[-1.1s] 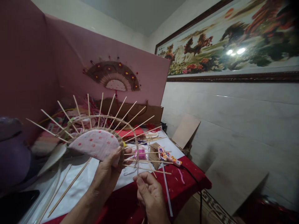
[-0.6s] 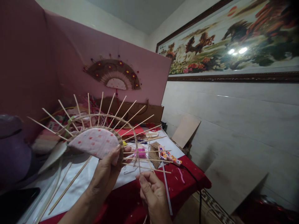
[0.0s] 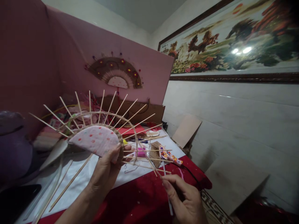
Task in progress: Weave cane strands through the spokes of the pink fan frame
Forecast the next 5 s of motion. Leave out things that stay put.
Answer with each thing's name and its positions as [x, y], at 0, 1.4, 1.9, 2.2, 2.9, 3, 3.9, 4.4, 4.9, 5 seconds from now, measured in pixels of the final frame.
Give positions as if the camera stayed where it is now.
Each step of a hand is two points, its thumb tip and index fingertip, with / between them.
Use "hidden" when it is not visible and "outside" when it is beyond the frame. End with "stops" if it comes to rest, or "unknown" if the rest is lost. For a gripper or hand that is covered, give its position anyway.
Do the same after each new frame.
pink polka-dot fan frame with wooden spokes: [97, 137] [103, 138] [106, 139] [108, 141] [108, 139] [108, 139] [97, 135] [99, 136] stops
thin tan cane strand: [136, 156] [137, 159] [141, 158] [142, 158] [141, 158] [141, 158] [137, 155] [140, 160] [137, 160] [137, 160]
left hand: [122, 146]/[124, 146] [123, 147]/[122, 150] [125, 148]/[126, 148] [124, 147]/[128, 147] [120, 144]/[131, 145] [119, 144]/[131, 145] [121, 144]/[126, 144] stops
right hand: [164, 182]/[159, 184] [162, 170]/[163, 176] [135, 190]/[137, 191] [134, 185]/[136, 186] [146, 178]/[148, 182] [148, 176]/[151, 181] [174, 177]/[172, 180] [138, 204]/[134, 207] [131, 202]/[126, 206] [130, 204]/[125, 206]

